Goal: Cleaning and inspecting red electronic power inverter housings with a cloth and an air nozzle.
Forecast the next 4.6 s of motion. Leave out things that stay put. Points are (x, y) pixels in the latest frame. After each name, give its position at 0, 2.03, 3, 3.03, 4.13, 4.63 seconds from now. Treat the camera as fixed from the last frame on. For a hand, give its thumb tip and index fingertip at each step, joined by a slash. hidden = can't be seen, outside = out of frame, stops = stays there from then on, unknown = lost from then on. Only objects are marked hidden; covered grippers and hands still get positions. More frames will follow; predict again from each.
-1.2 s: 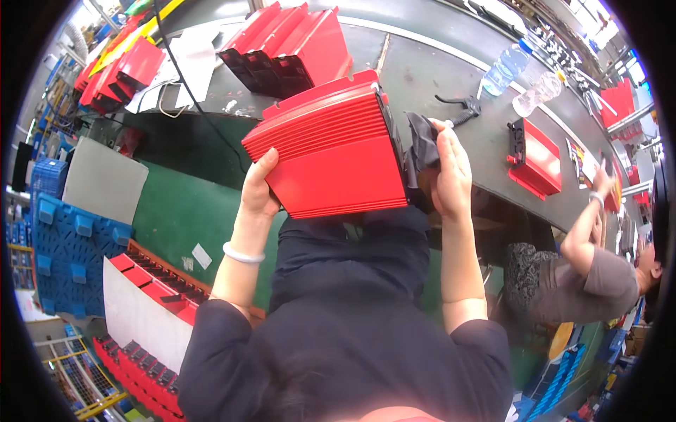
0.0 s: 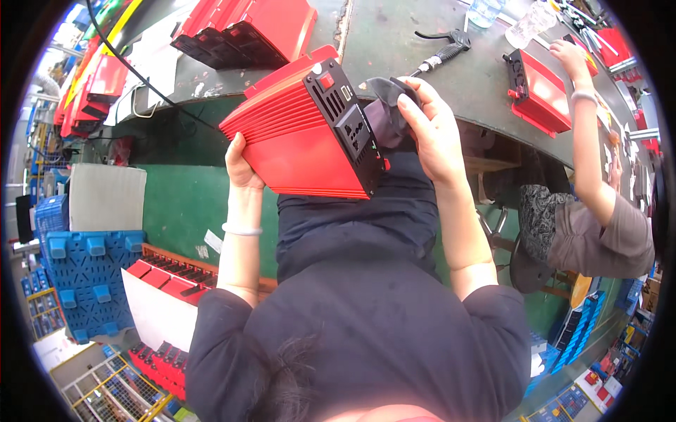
red power inverter: (306, 132) (295, 117) (336, 148) (337, 148) (328, 153) (329, 152)
dark gray cloth: (387, 109) (396, 124) (381, 113) (372, 117) (397, 121) (369, 127)
left hand: (230, 137)/(256, 110) (255, 129)/(255, 105) (336, 177)/(311, 137) (341, 178)/(316, 138) (315, 187)/(293, 133) (332, 180)/(310, 140)
right hand: (397, 97)/(391, 84) (388, 118)/(390, 118) (381, 128)/(377, 122) (373, 130)/(368, 124) (398, 140)/(399, 128) (380, 138)/(368, 130)

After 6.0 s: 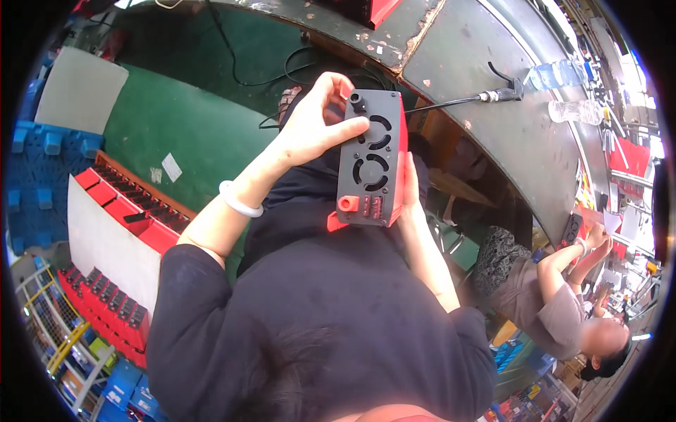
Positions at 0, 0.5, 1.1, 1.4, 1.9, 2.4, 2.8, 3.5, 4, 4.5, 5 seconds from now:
red power inverter: (373, 158) (356, 158) (326, 149) (324, 148) (326, 149) (318, 145) (316, 147) (320, 145) (315, 144) (311, 149) (317, 152)
dark gray cloth: hidden hidden (608, 83) (579, 66) (581, 83) (566, 142) (598, 146) (583, 77) (574, 117) (492, 120) (429, 136)
blue-capped plastic bottle: (556, 75) (556, 75) (556, 75) (555, 76) (556, 86) (585, 118) (577, 100) (554, 81) stops
left hand: (367, 129)/(356, 87) (329, 149)/(357, 101) (305, 153)/(310, 112) (305, 150)/(309, 109) (312, 148)/(315, 108) (299, 140)/(305, 103) (296, 141)/(300, 104) (300, 144)/(302, 106) (294, 140)/(297, 103) (290, 146)/(292, 108) (293, 150)/(297, 109)
right hand: (403, 152)/(377, 146) (363, 150)/(350, 153) (606, 77)/(607, 79) (579, 67)/(585, 69) (580, 84)/(588, 80) (578, 149)/(576, 143) (598, 140)/(598, 141) (580, 73)/(587, 71) (572, 129)/(571, 122) (511, 135)/(503, 120) (451, 138)/(434, 119)

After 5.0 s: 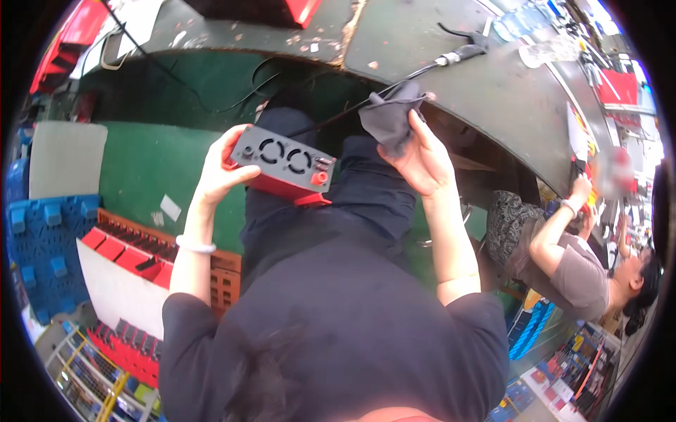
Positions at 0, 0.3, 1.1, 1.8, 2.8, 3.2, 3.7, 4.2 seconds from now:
red power inverter: (283, 166) (280, 164) (268, 165) (272, 164) (269, 162) (271, 158) (265, 161) (250, 153)
dark gray cloth: (391, 118) (385, 136) (309, 151) (322, 141) (322, 137) (320, 130) (315, 190) (291, 105)
left hand: (258, 171)/(254, 129) (264, 169)/(258, 128) (266, 174)/(262, 131) (274, 182)/(275, 136) (262, 175)/(265, 130) (269, 164)/(268, 124) (267, 157)/(269, 119) (222, 118)/(235, 122)
right hand: (414, 114)/(393, 98) (387, 136)/(385, 130) (330, 151)/(305, 146) (345, 148)/(323, 144) (343, 143)/(318, 136) (344, 133)/(317, 127) (340, 190)/(323, 178) (313, 124)/(300, 103)

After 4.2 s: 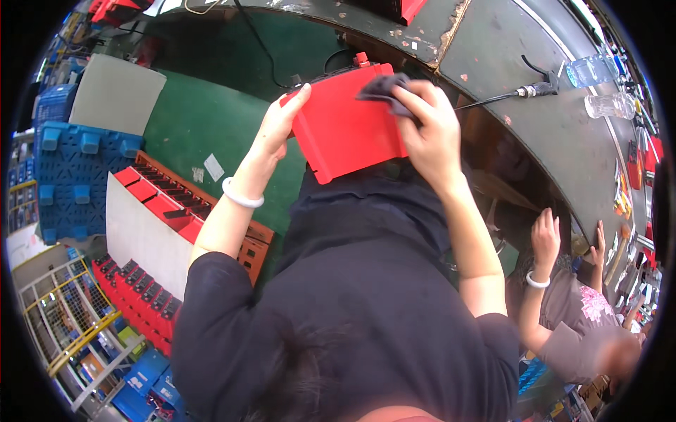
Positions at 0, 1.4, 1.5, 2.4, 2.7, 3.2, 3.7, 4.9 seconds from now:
red power inverter: (346, 121) (348, 84) (346, 85) (555, 100) (640, 166) (641, 255) stops
dark gray cloth: (384, 92) (385, 77) (392, 70) (442, 162) hidden hidden hidden (464, 144)
red power inverter: (399, 11) (399, 11) (399, 11) (399, 11) (399, 11) outside outside (379, 139)
left hand: (307, 87)/(315, 95) (260, 81)/(288, 74) (259, 81)/(286, 74) (482, 28)/(498, 43) (618, 130)/(604, 110) (455, 41)/(453, 26) (401, 37)/outside (342, 158)/(339, 120)
right hand: (400, 116)/(394, 92) (409, 109)/(403, 98) (416, 98)/(409, 77) (452, 168)/(445, 155) (460, 140)/(451, 131) outside outside (475, 152)/(466, 145)

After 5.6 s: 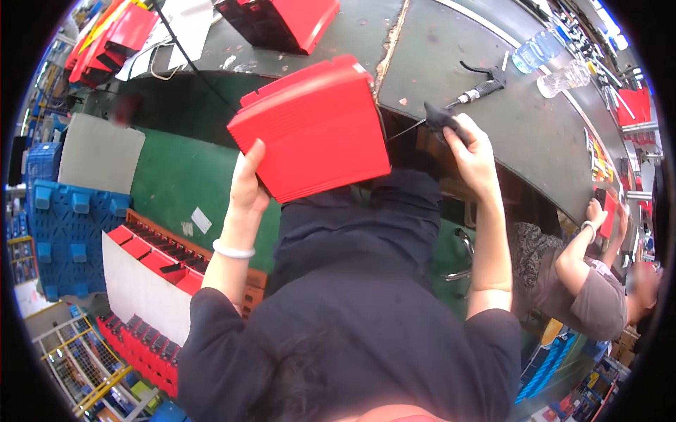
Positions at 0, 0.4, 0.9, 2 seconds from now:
dark gray cloth: (444, 122) (417, 106) (327, 214) (401, 70)
red power inverter: (314, 132) (326, 102) (319, 89) (324, 94)
left hand: (259, 143)/(275, 122) (263, 106)/(304, 97) (258, 98)/(297, 92) (265, 97)/(306, 93)
right hand: (443, 132)/(440, 126) (420, 120)/(419, 100) (354, 219)/(336, 212) (416, 85)/(406, 66)

